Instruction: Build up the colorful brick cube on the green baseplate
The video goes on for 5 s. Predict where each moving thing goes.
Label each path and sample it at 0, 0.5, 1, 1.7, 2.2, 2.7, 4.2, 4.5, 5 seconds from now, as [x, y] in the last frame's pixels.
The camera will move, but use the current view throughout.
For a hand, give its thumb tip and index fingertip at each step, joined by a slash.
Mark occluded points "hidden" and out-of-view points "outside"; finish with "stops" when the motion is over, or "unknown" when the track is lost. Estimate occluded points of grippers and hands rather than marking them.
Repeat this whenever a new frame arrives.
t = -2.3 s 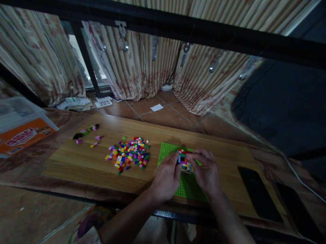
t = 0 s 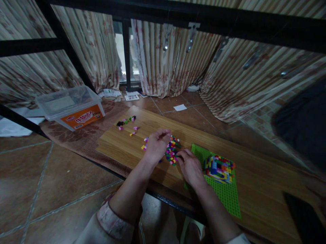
small green brick: hidden [174, 157] [196, 155] [235, 165] [230, 164] [230, 164] hidden hidden hidden
left hand: [173, 135]/[172, 133] [173, 136]/[174, 135] [184, 145]/[186, 144] [209, 162]/[213, 157] [211, 163]/[214, 160] [211, 165]/[215, 160] [164, 124]/[165, 122] stops
right hand: [178, 157]/[175, 157] [176, 157]/[173, 155] [197, 157]/[194, 154] [238, 168]/[232, 166] [233, 166]/[228, 166] [232, 165]/[228, 166] [176, 160]/[171, 158] [171, 159]/[167, 156] [170, 159]/[167, 155]

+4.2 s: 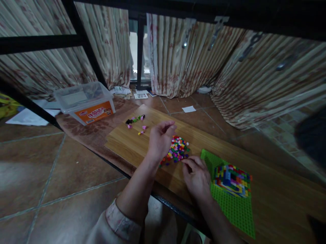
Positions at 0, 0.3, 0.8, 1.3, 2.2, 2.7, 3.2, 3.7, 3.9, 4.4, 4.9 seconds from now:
small dark green brick: hidden hidden hidden [173, 161] [267, 185] [253, 180] [250, 180] [250, 180] [249, 180] [250, 179] hidden
left hand: [176, 126]/[176, 124] [175, 127]/[175, 124] [176, 128]/[176, 125] [177, 128]/[176, 125] [213, 164]/[215, 163] [227, 175]/[230, 165] [228, 177]/[231, 168] [228, 178]/[232, 168] [229, 179]/[233, 169] [226, 177]/[230, 167] [187, 135]/[187, 129]
right hand: [184, 164]/[179, 162] [178, 162]/[175, 158] [178, 163]/[174, 158] [177, 166]/[173, 161] [271, 186]/[266, 180] [257, 183]/[250, 179] [255, 183]/[249, 180] [255, 183]/[249, 181] [255, 183]/[247, 181] [265, 184]/[258, 181] [224, 186]/[218, 180]

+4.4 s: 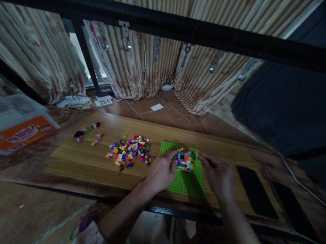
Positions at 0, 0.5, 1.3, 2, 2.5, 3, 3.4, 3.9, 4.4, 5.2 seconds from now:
small yellow brick: hidden hidden hidden hidden hidden hidden hidden hidden [134, 160] [159, 157]
left hand: [176, 161]/[179, 152] [137, 135]/[138, 129] [96, 125]/[97, 121] [83, 124]/[86, 121] [85, 125]/[88, 122] [85, 125]/[88, 122] [84, 126]/[87, 123] [83, 126]/[87, 124] [88, 125]/[91, 124] [161, 155]/[163, 154]
right hand: [201, 157]/[199, 156] [169, 170]/[164, 167] [133, 169]/[130, 164] [134, 158]/[134, 154] [136, 157]/[135, 156] [130, 156]/[132, 155] [132, 157]/[133, 157] [136, 161]/[137, 157] [133, 161]/[132, 158] [158, 159]/[154, 154]

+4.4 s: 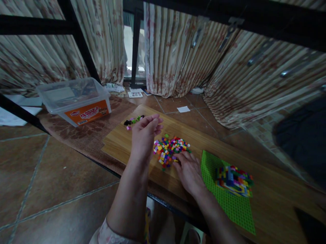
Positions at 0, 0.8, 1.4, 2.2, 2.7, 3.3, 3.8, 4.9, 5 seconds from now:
small yellow brick: [176, 161] [215, 169] [262, 182] hidden hidden hidden hidden hidden hidden
small lilac brick: hidden hidden hidden hidden hidden hidden [232, 172] [240, 175] [241, 177]
left hand: [161, 119]/[160, 117] [222, 168]/[219, 166] [243, 179]/[242, 178] [251, 202]/[250, 185] [256, 205]/[254, 186] [254, 202]/[253, 186] [236, 176]/[235, 174] [235, 177]/[242, 175] [236, 179]/[245, 177]
right hand: [175, 162]/[173, 158] [214, 171]/[209, 164] [266, 184]/[259, 182] [252, 178]/[251, 177] [255, 177]/[254, 175] [253, 177]/[251, 173] [268, 175]/[261, 174] [245, 176]/[242, 177] [245, 176]/[242, 176]

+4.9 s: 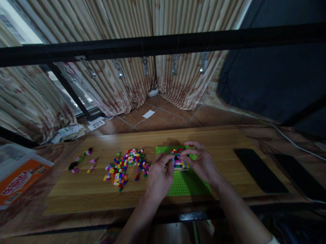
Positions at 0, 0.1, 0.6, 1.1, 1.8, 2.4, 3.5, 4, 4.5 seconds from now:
left hand: [172, 162]/[177, 157] [173, 163]/[179, 157] [175, 165]/[180, 157] [176, 166]/[180, 157] [119, 174]/[123, 174] [112, 185]/[116, 183] [107, 174]/[112, 174] [107, 183]/[108, 180] [112, 178]/[114, 175]
right hand: [181, 156]/[181, 157] [181, 155]/[181, 157] [179, 155]/[181, 153] [179, 155]/[182, 153] [184, 154]/[186, 153] [144, 193]/[141, 197] [149, 189]/[146, 193] stops

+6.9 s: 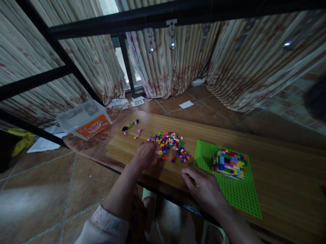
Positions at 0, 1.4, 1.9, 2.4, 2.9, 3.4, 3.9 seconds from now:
yellow square brick: hidden [198, 161] [212, 169] [276, 160] [237, 159] hidden hidden
small pink brick: hidden [193, 157] [200, 167] [202, 156] [214, 160] [223, 158] [223, 159]
left hand: [158, 155]/[158, 153] [199, 163]/[197, 160] [204, 171]/[199, 167] [206, 156]/[203, 154] [219, 160]/[219, 159] [222, 164]/[230, 158] [220, 165]/[225, 158]
right hand: [185, 173]/[181, 176] [196, 164]/[194, 159] [211, 173]/[207, 169] [277, 163]/[275, 155] [241, 159]/[234, 158] [233, 157]/[229, 157] [231, 155]/[231, 154]

